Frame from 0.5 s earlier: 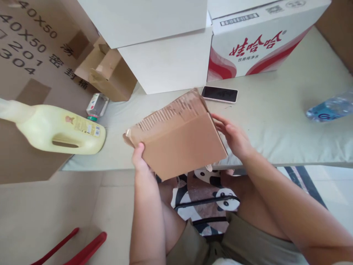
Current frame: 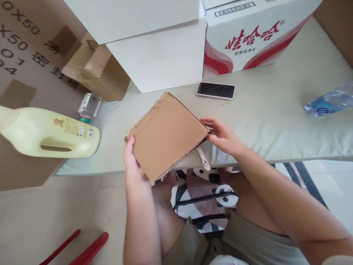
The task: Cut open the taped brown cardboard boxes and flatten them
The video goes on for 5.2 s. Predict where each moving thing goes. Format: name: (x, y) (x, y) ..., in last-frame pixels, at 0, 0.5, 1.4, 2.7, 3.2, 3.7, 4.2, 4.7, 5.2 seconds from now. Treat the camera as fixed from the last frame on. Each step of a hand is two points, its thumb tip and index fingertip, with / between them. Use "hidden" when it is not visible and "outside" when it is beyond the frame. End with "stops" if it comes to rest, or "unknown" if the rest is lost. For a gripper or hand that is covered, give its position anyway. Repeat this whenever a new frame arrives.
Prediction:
brown cardboard box: (167, 137) (169, 132) (145, 120) (142, 125) (139, 121) (173, 125) (175, 127) (172, 129) (171, 131)
white utility knife: (203, 158) (203, 158) (194, 138) (183, 148) (202, 131) (208, 137) stops
left hand: (130, 136)/(142, 136) (132, 136)/(142, 134) (119, 143)/(130, 134) (116, 149)/(126, 137) (114, 147)/(125, 136) (131, 139)/(139, 139) (132, 139)/(139, 138) (130, 138)/(139, 135) (130, 137)/(139, 140)
right hand: (204, 137)/(199, 121) (215, 124)/(207, 117) (197, 147)/(199, 151) (189, 156)/(188, 162) (206, 138)/(201, 131) (205, 128)/(208, 116) (207, 131)/(205, 119) (206, 134)/(200, 120) (206, 137)/(199, 122)

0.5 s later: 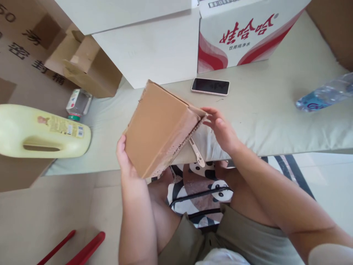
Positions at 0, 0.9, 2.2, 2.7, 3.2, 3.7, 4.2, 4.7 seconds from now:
brown cardboard box: (162, 130) (137, 118) (134, 122) (130, 119) (166, 122) (168, 124) (165, 127) (164, 129)
white utility knife: (196, 152) (187, 135) (177, 146) (196, 128) (202, 134) stops
left hand: (123, 134)/(134, 132) (109, 142)/(121, 133) (106, 148)/(117, 135) (103, 147)/(115, 134) (121, 138)/(131, 137) (122, 137)/(130, 136) (120, 136)/(130, 133) (121, 135)/(131, 138)
right hand: (208, 121)/(201, 113) (192, 145)/(194, 148) (183, 154)/(182, 160) (200, 135)/(195, 129) (199, 125)/(202, 113) (201, 128)/(199, 116) (199, 131)/(194, 117) (200, 134)/(192, 119)

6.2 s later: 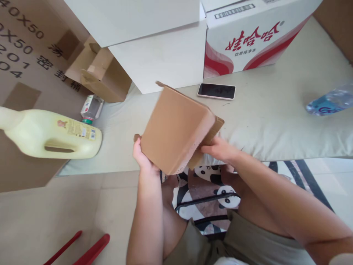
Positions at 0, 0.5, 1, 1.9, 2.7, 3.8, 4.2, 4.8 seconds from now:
brown cardboard box: (178, 130) (175, 134) (177, 139) (177, 137) (177, 137) (160, 141) (159, 141) (156, 140)
left hand: (138, 137)/(146, 137) (134, 138)/(139, 141) (134, 138)/(138, 144) (132, 141)/(144, 139) (133, 141)/(144, 140) (118, 148)/(133, 134) (116, 149)/(130, 137) (114, 150)/(129, 136)
right hand: (199, 151)/(196, 147) (206, 133)/(212, 114) (210, 133)/(209, 118) (182, 170)/(178, 163) (180, 169)/(180, 165) (193, 150)/(195, 157) (184, 167)/(188, 173) (182, 169)/(189, 177)

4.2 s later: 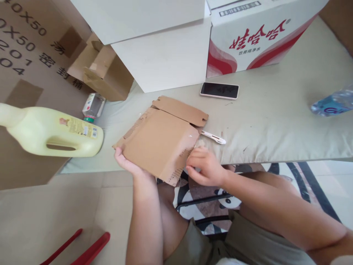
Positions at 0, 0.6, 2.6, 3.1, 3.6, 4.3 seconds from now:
brown cardboard box: (162, 140) (159, 139) (209, 159) (207, 158) (209, 163) (166, 100)
left hand: (118, 148)/(132, 135) (116, 148)/(131, 134) (157, 144)/(167, 139) (155, 143)/(167, 138) (158, 146)/(171, 142) (123, 141)/(131, 131)

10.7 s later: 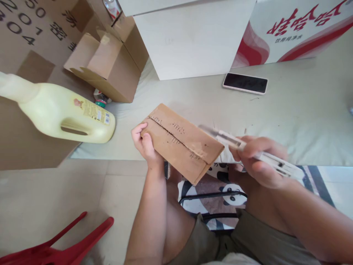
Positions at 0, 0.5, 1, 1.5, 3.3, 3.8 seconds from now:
white utility knife: (232, 144) (244, 185) (235, 182) (234, 185) (231, 133) (231, 133)
brown cardboard box: (181, 143) (181, 143) (181, 142) (182, 142) (174, 142) (190, 131)

